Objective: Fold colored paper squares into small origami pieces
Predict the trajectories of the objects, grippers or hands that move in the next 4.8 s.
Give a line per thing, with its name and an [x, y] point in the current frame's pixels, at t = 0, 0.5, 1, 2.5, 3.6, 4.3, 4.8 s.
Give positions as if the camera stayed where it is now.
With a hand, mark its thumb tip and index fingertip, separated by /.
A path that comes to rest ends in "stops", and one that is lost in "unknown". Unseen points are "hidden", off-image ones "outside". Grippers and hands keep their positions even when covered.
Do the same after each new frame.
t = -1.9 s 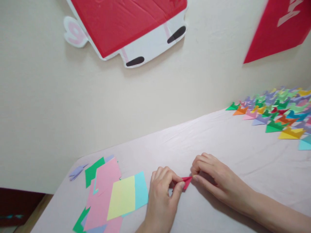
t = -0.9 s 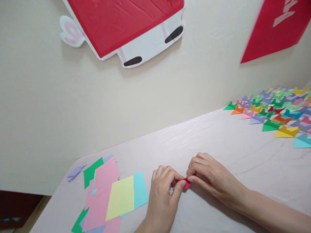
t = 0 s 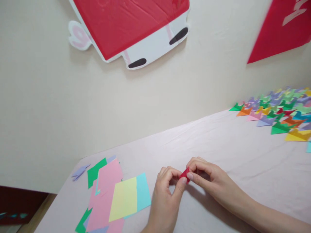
red origami piece: [185, 175] [184, 179] [185, 177] [184, 175] [185, 180] stops
right hand: [186, 173]/[191, 183] [184, 174]/[190, 182] [185, 174]/[189, 181] [185, 176]/[189, 185] [184, 179]/[187, 189] [185, 178]/[190, 188] [185, 177]/[189, 187]

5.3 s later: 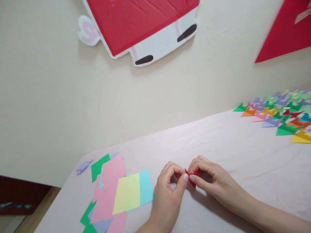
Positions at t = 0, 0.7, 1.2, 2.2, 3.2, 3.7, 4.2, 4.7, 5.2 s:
red origami piece: [191, 177] [188, 174] [188, 172] [188, 174] [191, 182] [188, 176] [190, 177] [191, 177] [191, 174]
right hand: [189, 174]/[194, 184] [188, 170]/[192, 181] [187, 174]/[195, 186] [184, 176]/[193, 185] [192, 163]/[193, 174] [188, 170]/[192, 181] [188, 172]/[191, 181] [188, 171]/[191, 178] [191, 175]/[191, 183]

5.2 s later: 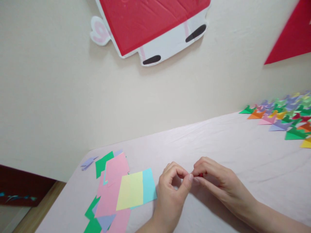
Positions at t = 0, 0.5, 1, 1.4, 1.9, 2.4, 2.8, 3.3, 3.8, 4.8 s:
red origami piece: [195, 175] [195, 174] [194, 175] [197, 174] [198, 175] [202, 171] [202, 172] [203, 178] [202, 179] [193, 175]
right hand: [196, 175]/[195, 183] [198, 176]/[194, 182] [199, 174]/[194, 179] [198, 174]/[192, 178] [200, 174]/[195, 180] [196, 172]/[197, 178] [195, 172]/[196, 178] [194, 171]/[199, 181] stops

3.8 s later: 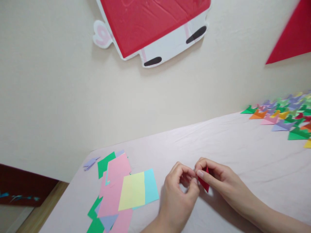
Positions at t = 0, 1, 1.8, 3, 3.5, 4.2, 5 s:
red origami piece: [204, 180] [195, 175] [193, 174] [192, 167] [194, 169] [195, 173] [195, 174]
left hand: [195, 180]/[197, 180] [193, 171]/[192, 179] [190, 170]/[190, 181] [194, 172]/[191, 173] [192, 173]/[185, 171] [198, 176]/[197, 183] [198, 175]/[194, 184]
right hand: [195, 170]/[200, 181] [195, 170]/[198, 179] [194, 173]/[197, 178] [194, 171]/[198, 174] [195, 170]/[199, 166] [195, 171]/[198, 175] [195, 172]/[197, 179]

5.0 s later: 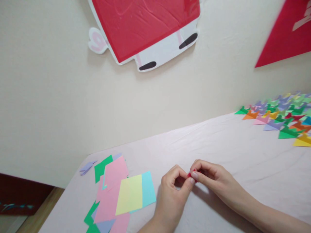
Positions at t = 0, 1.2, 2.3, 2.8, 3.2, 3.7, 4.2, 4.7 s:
left hand: [194, 176]/[190, 185] [197, 181]/[193, 191] [195, 180]/[193, 187] [189, 172]/[193, 184] [199, 181]/[194, 185] [196, 179]/[191, 187] [193, 174]/[189, 181] [192, 173]/[191, 178]

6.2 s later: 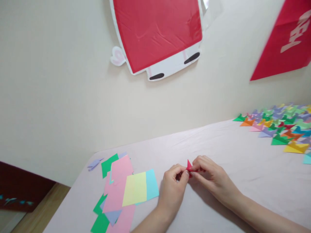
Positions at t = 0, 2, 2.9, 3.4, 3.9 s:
yellow paper square: [136, 188] [136, 188] [135, 185] [179, 181] [203, 185]
left hand: [188, 171]/[195, 175] [191, 183]/[199, 181] [134, 200]/[136, 189] [170, 182]/[175, 179] [201, 215]/[195, 184]
right hand: [192, 170]/[193, 176] [239, 200]/[227, 183] [194, 187]/[184, 183] [201, 190]/[188, 184] [213, 190]/[214, 197]

